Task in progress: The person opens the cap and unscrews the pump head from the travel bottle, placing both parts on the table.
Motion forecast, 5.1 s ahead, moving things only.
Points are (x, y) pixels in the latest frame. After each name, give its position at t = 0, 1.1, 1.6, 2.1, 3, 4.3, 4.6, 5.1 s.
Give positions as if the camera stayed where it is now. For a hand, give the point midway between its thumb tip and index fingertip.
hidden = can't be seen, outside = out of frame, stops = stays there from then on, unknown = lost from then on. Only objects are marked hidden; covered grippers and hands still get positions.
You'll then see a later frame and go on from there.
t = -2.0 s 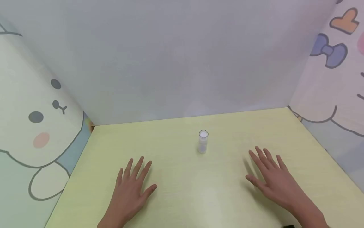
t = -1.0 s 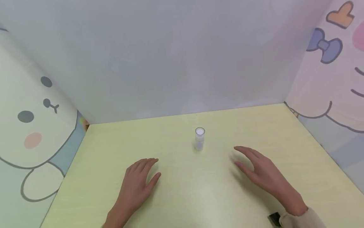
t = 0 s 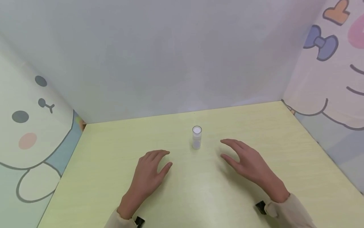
clear plastic cap: (197, 131) (197, 131) (197, 131) (196, 131) (200, 131) (206, 140) stops
white pump head: (197, 132) (197, 132) (197, 132) (196, 132) (200, 132) (204, 140) stops
left hand: (170, 161) (185, 147) (191, 144) (196, 143) (197, 141) (194, 146) stops
right hand: (224, 151) (211, 141) (204, 136) (199, 134) (200, 133) (202, 143) stops

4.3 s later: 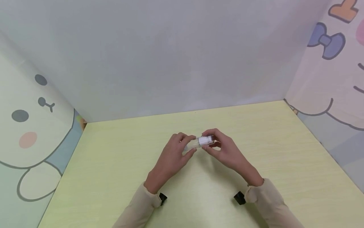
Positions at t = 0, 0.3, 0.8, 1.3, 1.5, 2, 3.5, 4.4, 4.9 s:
clear travel bottle body: (192, 145) (192, 146) (192, 145) (196, 147) stops
clear plastic cap: (207, 140) (208, 141) (208, 140) (210, 134) (210, 134) (212, 135) (221, 130) (222, 137) (222, 140)
right hand: (203, 144) (203, 144) (204, 142) (210, 133) (212, 132) (213, 131) (225, 129) (222, 139) (222, 142)

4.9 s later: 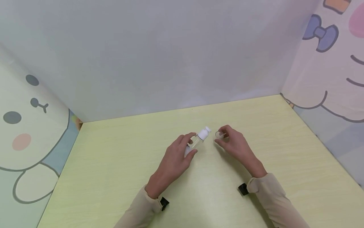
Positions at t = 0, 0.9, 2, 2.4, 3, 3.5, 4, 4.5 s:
clear travel bottle body: (193, 144) (193, 143) (194, 145) (194, 147) (194, 148) (195, 150) stops
white pump head: (204, 133) (203, 131) (205, 133) (205, 134) (205, 136) (204, 138) (202, 142) (202, 141)
left hand: (197, 145) (196, 144) (197, 145) (197, 147) (199, 150) (199, 151) stops
right hand: (219, 138) (216, 131) (206, 134) (205, 134) (204, 137) (204, 139) (202, 145) (200, 143)

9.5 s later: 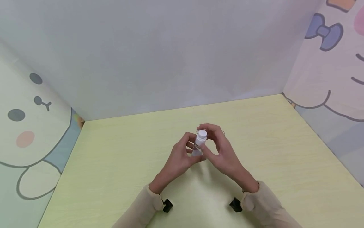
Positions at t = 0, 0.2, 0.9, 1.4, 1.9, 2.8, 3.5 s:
white pump head: (201, 137) (200, 137) (201, 138) (201, 137) (203, 137) (205, 135) (209, 129)
right hand: (201, 137) (203, 138) (202, 139) (201, 139) (203, 139) (205, 136) (208, 130)

